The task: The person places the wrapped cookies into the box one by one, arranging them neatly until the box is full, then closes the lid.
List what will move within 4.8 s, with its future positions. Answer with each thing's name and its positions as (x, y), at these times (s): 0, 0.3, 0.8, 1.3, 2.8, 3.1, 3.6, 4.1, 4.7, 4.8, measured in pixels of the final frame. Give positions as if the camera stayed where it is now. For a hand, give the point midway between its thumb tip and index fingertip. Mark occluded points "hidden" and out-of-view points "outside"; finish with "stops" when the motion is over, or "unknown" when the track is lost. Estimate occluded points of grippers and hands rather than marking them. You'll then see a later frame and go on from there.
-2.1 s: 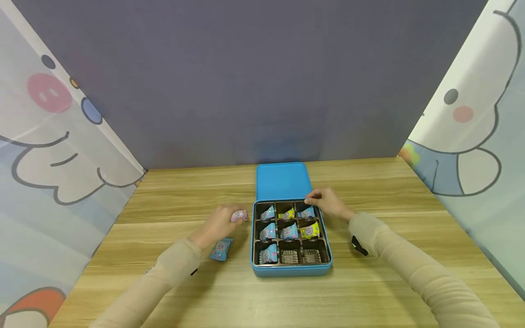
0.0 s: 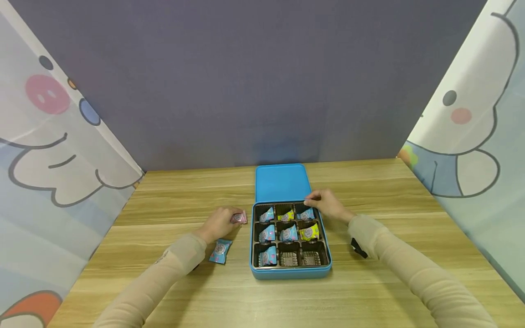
pink wrapped cookie: (239, 218) (239, 218) (239, 217) (239, 217) (238, 212) (239, 210) (244, 209) (250, 212) (260, 215) (261, 216)
left hand: (239, 223) (239, 222) (239, 221) (239, 221) (238, 215) (240, 213) (245, 212) (252, 214) (262, 220) (265, 221)

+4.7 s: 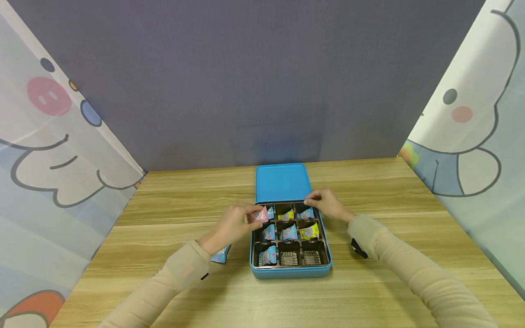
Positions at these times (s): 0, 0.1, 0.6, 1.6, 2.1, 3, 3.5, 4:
pink wrapped cookie: (259, 215) (261, 216) (272, 226) (285, 243) (286, 245) (291, 246) stops
left hand: (262, 219) (264, 220) (275, 229) (289, 248) (290, 249) (297, 250) stops

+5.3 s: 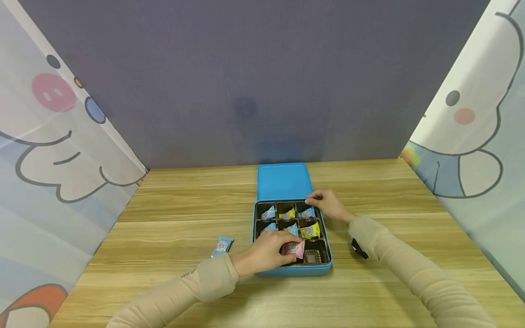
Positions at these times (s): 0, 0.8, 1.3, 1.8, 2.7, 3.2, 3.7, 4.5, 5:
left hand: (301, 255) (299, 256) (299, 256) (298, 255) (297, 255) (296, 252) (287, 250) (243, 233) (224, 232)

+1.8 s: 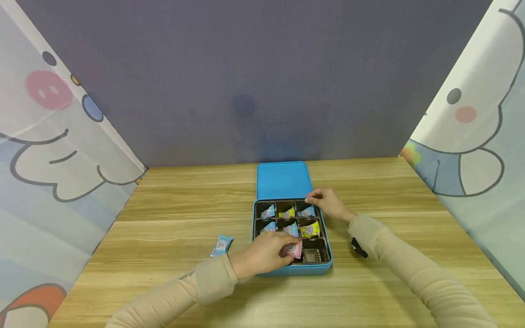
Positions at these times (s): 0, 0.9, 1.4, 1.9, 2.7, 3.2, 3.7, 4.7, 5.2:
left hand: (298, 254) (297, 254) (296, 252) (286, 250) (242, 233) (223, 232) (217, 245) (224, 253) (225, 251)

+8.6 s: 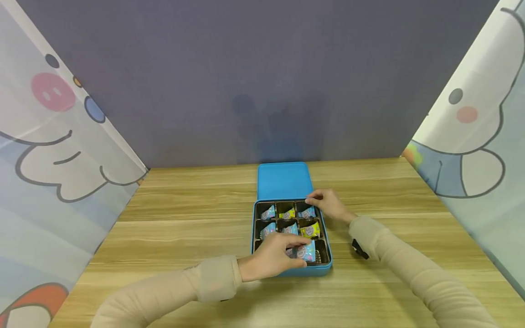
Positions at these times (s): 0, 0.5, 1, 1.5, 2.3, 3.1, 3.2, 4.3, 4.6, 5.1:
blue wrapped cookie: (305, 252) (319, 245) (320, 250) (319, 250) (318, 253) stops
left hand: (312, 258) (326, 250) (327, 256) (326, 257) (325, 256) (317, 259) (316, 259) (255, 184) (251, 168) (249, 164)
right hand: (307, 202) (307, 202) (307, 202) (306, 202) (306, 202) (306, 202) (307, 202) (319, 194) (320, 189) (323, 175)

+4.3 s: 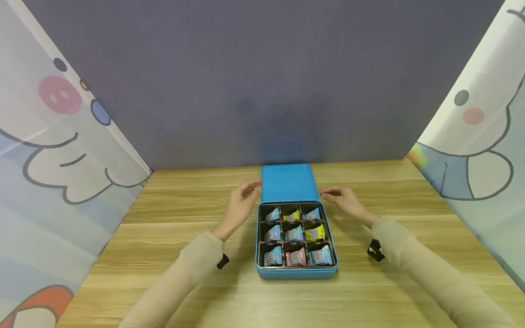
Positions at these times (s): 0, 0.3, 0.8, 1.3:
left hand: (260, 186) (255, 170) (253, 166) (258, 174)
right hand: (323, 196) (324, 191) (327, 177) (323, 180)

